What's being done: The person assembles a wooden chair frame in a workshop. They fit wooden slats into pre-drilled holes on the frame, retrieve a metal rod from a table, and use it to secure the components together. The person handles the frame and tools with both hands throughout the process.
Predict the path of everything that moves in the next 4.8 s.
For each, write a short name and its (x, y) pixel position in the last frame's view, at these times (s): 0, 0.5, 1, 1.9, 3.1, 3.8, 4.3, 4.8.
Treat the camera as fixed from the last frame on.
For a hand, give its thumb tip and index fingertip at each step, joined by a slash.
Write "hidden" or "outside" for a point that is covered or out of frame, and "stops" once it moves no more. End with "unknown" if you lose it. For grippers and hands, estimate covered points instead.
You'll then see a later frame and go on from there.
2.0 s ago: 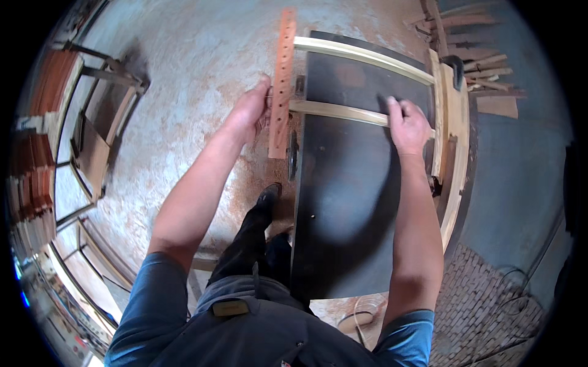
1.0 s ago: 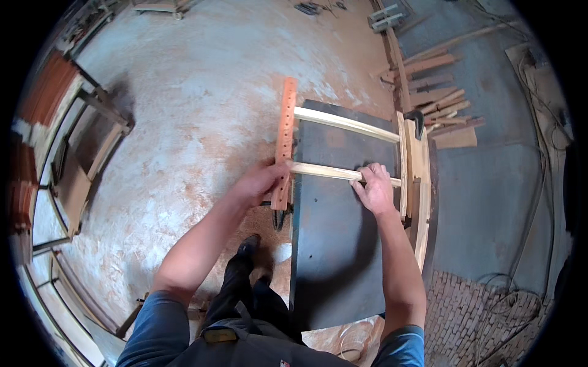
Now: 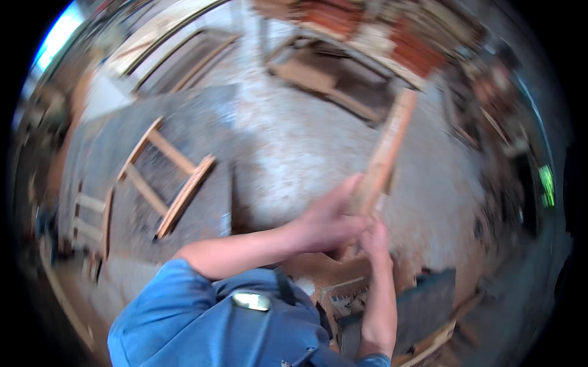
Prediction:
wooden frame with pale slats: (379, 179) (258, 156) (202, 181) (115, 287) (131, 166) (138, 163) (143, 166) (144, 150)
wooden frame with reddish slats: (161, 176) (161, 176) (161, 176) (155, 178) (133, 99) (142, 104) (151, 107) (159, 108)
left hand: (366, 218)/(368, 178) (231, 195)/(231, 187) (195, 240)/(189, 234) (147, 318)/(148, 326) (140, 225)/(139, 235) (143, 211)/(142, 218) (151, 199)/(150, 209) (158, 188)/(154, 204)
right hand: (357, 223)/(360, 214) (294, 184)/(287, 177) (241, 179)/(234, 179) (202, 191)/(196, 188) (130, 74)/(134, 75) (138, 68)/(142, 72) (144, 71)/(148, 76) (153, 70)/(157, 73)

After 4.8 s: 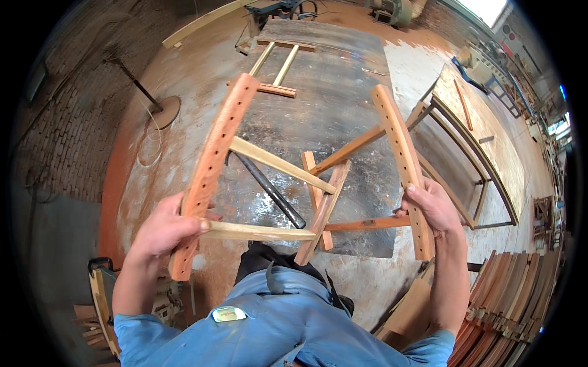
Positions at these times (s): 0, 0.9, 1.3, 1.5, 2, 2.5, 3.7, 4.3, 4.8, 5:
wooden frame with pale slats: (268, 195) (240, 159) (252, 152) (276, 154) (329, 165) (337, 166) (340, 159) (340, 159) hidden hidden
wooden frame with reddish slats: (363, 183) (380, 191) (364, 199) (354, 195) (345, 193) (345, 188) (332, 183) (332, 183) hidden hidden
left hand: (204, 226)/(209, 203) (180, 194)/(188, 186) (201, 191)/(208, 181) (230, 186)/(237, 177) (289, 190)/(293, 182) (289, 188)/(294, 196) (285, 184)/(275, 187) (435, 169)/(432, 159) (474, 143)/(474, 135) (473, 140)/(472, 134)
right hand: (407, 185)/(404, 187) (420, 229)/(411, 229) (380, 243)/(376, 251) (372, 240)/(368, 247) (359, 245)/(358, 251) (350, 236)/(357, 235) (426, 261)/(424, 265) (462, 208)/(459, 214) (483, 223)/(479, 225) (479, 235)/(476, 237)

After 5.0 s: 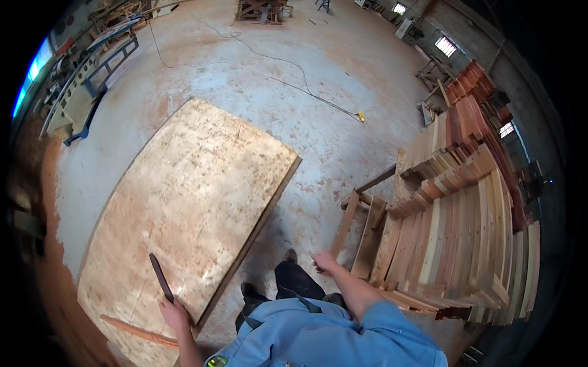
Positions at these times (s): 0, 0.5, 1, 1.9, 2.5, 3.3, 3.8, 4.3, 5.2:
left hand: (175, 301)/(164, 298) (184, 282)/(171, 285) (251, 167)/(230, 167) (297, 10)/(297, 9) outside outside outside outside outside
right hand: (311, 254)/(312, 260) (323, 187)/(322, 190) (347, 135)/(349, 141) (343, 91)/(343, 94) (321, 49)/(322, 51) (301, 22)/(301, 23) (291, 18)/(291, 18) (274, 10)/(274, 11) (256, 4)/(255, 5)

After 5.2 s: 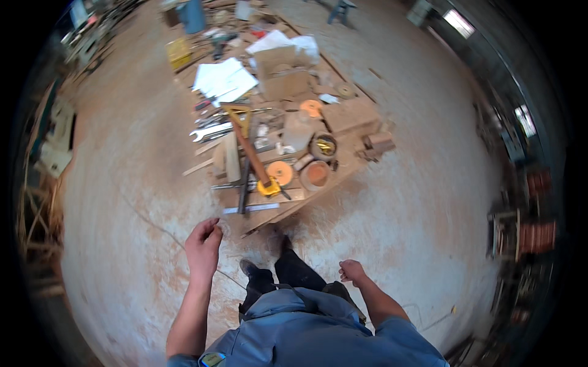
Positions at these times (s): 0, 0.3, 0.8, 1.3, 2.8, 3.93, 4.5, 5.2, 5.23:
brass metal rod: hidden hidden hidden hidden hidden (248, 114) (224, 173) (351, 326) (359, 327)
yellow triangle square: (239, 117) (239, 117) (239, 117) (239, 117) (239, 117) (235, 101) (229, 114) hidden hidden
left hand: (216, 231)/(214, 221) (308, 158)/(306, 154) (320, 182)/(324, 171) (156, 213)/(157, 207) (173, 116)/(180, 115) (221, 117)/(217, 122) (193, 185)/(200, 190) (323, 323)/(322, 326) (333, 324)/(331, 327)
right hand: (339, 263)/(339, 267) (336, 274)/(333, 278) (325, 309)/(322, 311) (265, 297)/(263, 301) (229, 132)/(226, 133) (230, 123)/(229, 123) (189, 199)/(191, 193) (307, 324)/(320, 323) (318, 327)/(329, 326)

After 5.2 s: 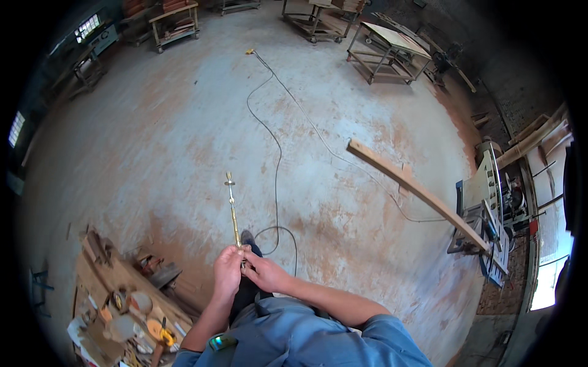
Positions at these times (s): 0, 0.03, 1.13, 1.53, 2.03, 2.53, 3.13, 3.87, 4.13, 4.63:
brass metal rod: (233, 216) (232, 201) (277, 15) (289, 2) (312, 0) (330, 4) (348, 6) (363, 3) (369, 5) (384, 10)
left hand: (241, 248)/(246, 247) (239, 236)/(245, 235) (260, 41)/(258, 42) (274, 20)/(273, 20) (297, 11)/(297, 11) (318, 13)/(318, 14) (340, 12)/(338, 14) (358, 8)/(358, 10) (363, 9)/(363, 10) (379, 14)/(378, 15)
right hand: (245, 268)/(242, 253) (245, 256)/(241, 241) (292, 29)/(288, 31) (297, 17)/(296, 19) (316, 14)/(314, 15) (335, 15)/(332, 16) (349, 16)/(347, 16) (365, 12)/(362, 12) (369, 13)/(367, 13) (383, 16)/(382, 17)

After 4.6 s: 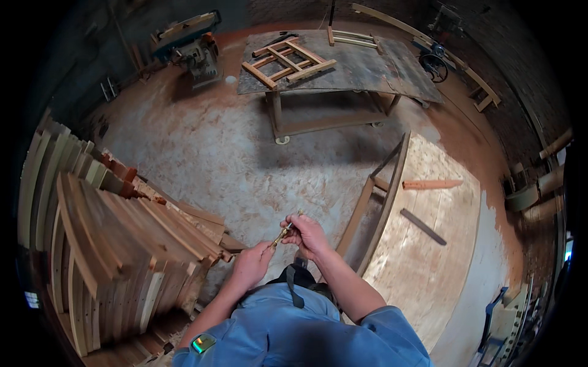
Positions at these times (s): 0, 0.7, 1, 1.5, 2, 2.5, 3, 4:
wooden frame with pale slats: (294, 60) (294, 60) (294, 60) (294, 60) (294, 60) (292, 58) (297, 54) (344, 6)
wooden frame with reddish slats: (278, 65) (278, 65) (278, 65) (278, 65) (283, 72) (282, 71) (283, 72) (307, 35)
brass metal rod: (283, 233) (353, 124) (365, 102) (366, 93) (368, 84) (344, 55) stops
left hand: (273, 250)/(273, 245) (336, 132)/(333, 129) (300, 97)/(294, 99) (277, 84)/(271, 88) (261, 85)/(254, 90) (266, 85)/(254, 90) (265, 84)/(255, 87) (313, 22)/(316, 25)
right hand: (293, 216)/(289, 222) (371, 132)/(367, 133) (390, 109)/(386, 107) (384, 93)/(381, 94) (382, 82)/(381, 85) (288, 68)/(293, 64) (287, 59)/(292, 61) (336, 16)/(338, 19)

